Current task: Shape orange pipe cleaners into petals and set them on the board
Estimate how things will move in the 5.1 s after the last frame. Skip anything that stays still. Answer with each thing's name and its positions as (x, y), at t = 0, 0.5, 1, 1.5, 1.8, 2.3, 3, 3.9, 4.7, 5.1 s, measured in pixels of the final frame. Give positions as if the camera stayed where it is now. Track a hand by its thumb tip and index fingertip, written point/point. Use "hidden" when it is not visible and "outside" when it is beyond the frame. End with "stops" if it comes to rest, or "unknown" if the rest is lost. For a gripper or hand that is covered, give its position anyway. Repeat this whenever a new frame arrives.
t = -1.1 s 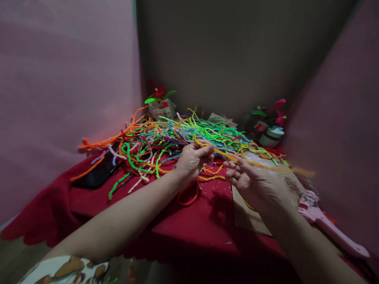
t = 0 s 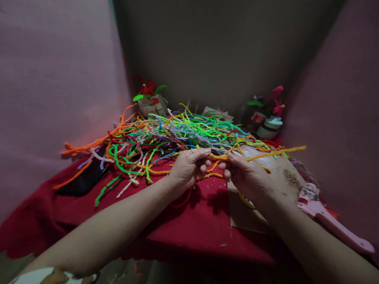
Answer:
orange pipe cleaner: (249, 159) (234, 148) (228, 154) (221, 160) (218, 160) (216, 163) (213, 160) (211, 153) stops
left hand: (211, 150)/(209, 157) (199, 147)/(202, 148) (194, 138)/(200, 141) (214, 149)/(219, 154) (201, 139)/(202, 144) (201, 135)/(204, 145) (198, 132)/(202, 135) (218, 157)/(217, 158) (222, 161)/(220, 162) (222, 163)/(216, 162)
right hand: (229, 156)/(223, 160) (262, 137)/(260, 141) (241, 151)/(238, 155) (226, 165)/(222, 168) (224, 166)/(226, 170) (221, 175)/(224, 175) (217, 176)/(222, 175) (220, 171)/(217, 176) (218, 175)/(221, 180) (216, 171)/(221, 176)

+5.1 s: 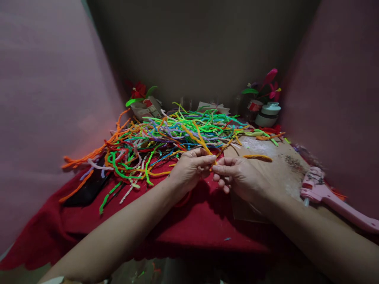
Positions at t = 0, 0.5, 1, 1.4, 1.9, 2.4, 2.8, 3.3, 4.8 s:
orange pipe cleaner: (207, 149) (206, 147) (208, 151) (209, 150) (210, 151) (211, 152) (211, 151) (215, 160) (216, 158)
left hand: (217, 158)/(211, 158) (214, 152)/(213, 158) (216, 155)/(213, 159) (217, 157)/(215, 158) (217, 157)/(215, 158) (217, 157)/(214, 159) (217, 155)/(211, 166) (214, 165)/(213, 166) (213, 158)/(212, 159)
right hand: (211, 167)/(217, 171) (209, 170)/(218, 175) (214, 164)/(211, 169) (215, 167)/(211, 167) (214, 168)/(215, 168) (214, 168)/(214, 170) (215, 163)/(216, 165) (217, 168)/(222, 173) (225, 163)/(224, 169)

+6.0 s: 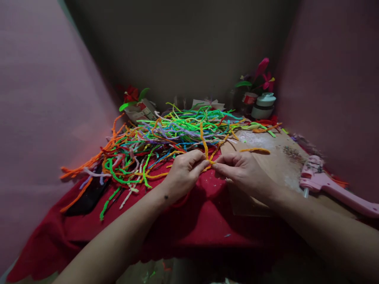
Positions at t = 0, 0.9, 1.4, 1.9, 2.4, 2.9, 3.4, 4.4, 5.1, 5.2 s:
orange pipe cleaner: (208, 158) (210, 166) (213, 174) (212, 178) (219, 164) (225, 152) (234, 139) (233, 145) (228, 148) (226, 150)
left hand: (209, 161)/(205, 170) (211, 164)/(212, 172) (213, 162)/(212, 167) (212, 162)/(212, 166) (214, 158)/(210, 157) (225, 171)/(222, 170) (231, 165)/(228, 167) (226, 153)/(234, 147) (227, 161)/(232, 165) (225, 160)/(229, 162)
right hand: (213, 165)/(214, 174) (212, 167)/(214, 172) (208, 168)/(211, 174) (206, 172)/(211, 177) (212, 159)/(215, 163) (222, 147)/(224, 146) (234, 131)/(235, 129) (231, 138)/(233, 139) (225, 148)/(226, 148) (224, 150)/(223, 150)

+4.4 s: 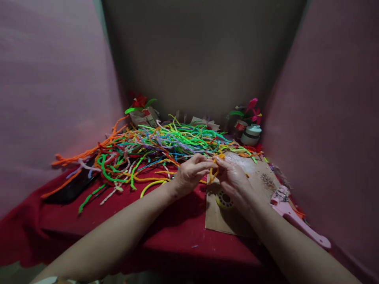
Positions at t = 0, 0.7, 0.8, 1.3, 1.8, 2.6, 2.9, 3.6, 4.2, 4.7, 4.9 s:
orange pipe cleaner: (215, 164) (211, 166) (208, 167) (204, 172) (206, 174) (206, 173) (205, 170) (205, 172) (205, 170) (205, 172) (203, 174)
left hand: (208, 170)/(215, 166) (207, 177)/(212, 181) (205, 175)/(209, 178) (198, 175)/(197, 179) (198, 179)/(200, 181) (205, 188)/(210, 187) (203, 172)/(199, 164) (205, 177)/(204, 175) (204, 180)/(202, 176) (193, 190)/(198, 191) (188, 190)/(193, 191)
right hand: (215, 158)/(216, 159) (208, 166)/(209, 166) (207, 167)/(207, 167) (201, 172)/(201, 173) (201, 173)/(203, 177) (201, 178)/(204, 180) (202, 173)/(201, 172) (201, 174)/(201, 174) (203, 173)/(205, 172) (206, 174)/(210, 172) (206, 176)/(211, 175)

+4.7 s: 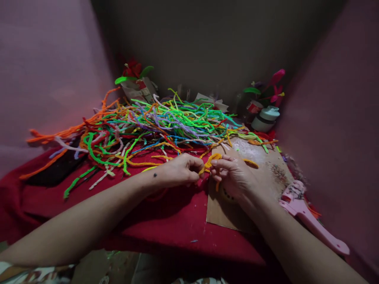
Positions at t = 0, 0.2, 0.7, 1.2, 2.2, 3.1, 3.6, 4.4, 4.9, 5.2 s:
orange pipe cleaner: (210, 162) (208, 163) (213, 163) (207, 159) (205, 155) (207, 162) (212, 166) (209, 156) (205, 164) (203, 168)
left hand: (196, 181)/(201, 182) (190, 181)/(195, 182) (209, 170)/(204, 173) (201, 160)/(200, 160) (197, 166)/(197, 163) (205, 168)/(205, 170) (202, 173)/(200, 178) (208, 170)/(203, 176) (205, 159)/(205, 159) (205, 166)/(207, 162)
right hand: (212, 164)/(217, 162) (211, 166)/(218, 166) (209, 169)/(209, 164) (203, 168)/(206, 176) (209, 164)/(209, 166) (211, 156)/(208, 155) (218, 153)/(217, 156) (208, 161)/(207, 165) (202, 165)/(205, 174) (199, 171)/(201, 175)

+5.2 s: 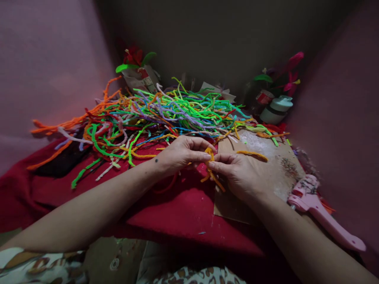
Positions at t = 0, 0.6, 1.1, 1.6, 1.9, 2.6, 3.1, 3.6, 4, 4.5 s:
orange pipe cleaner: (211, 160) (212, 164) (212, 161) (209, 156) (210, 155) (210, 158) (211, 161) (218, 153) (225, 148) (225, 148)
left hand: (213, 158)/(215, 154) (212, 156)/(211, 158) (212, 157)/(210, 161) (211, 151)/(209, 156) (214, 156)/(212, 160) (215, 155)/(212, 158) (213, 156)/(211, 161) (213, 165)/(206, 171) (208, 148)/(205, 156) (226, 164)/(220, 168)
right hand: (207, 163)/(209, 168) (206, 167)/(207, 175) (207, 166)/(210, 175) (210, 157)/(211, 161) (212, 157)/(213, 163) (208, 163)/(212, 166) (202, 167)/(209, 176) (213, 155)/(214, 162) (219, 150)/(218, 155) (218, 152)/(217, 155)

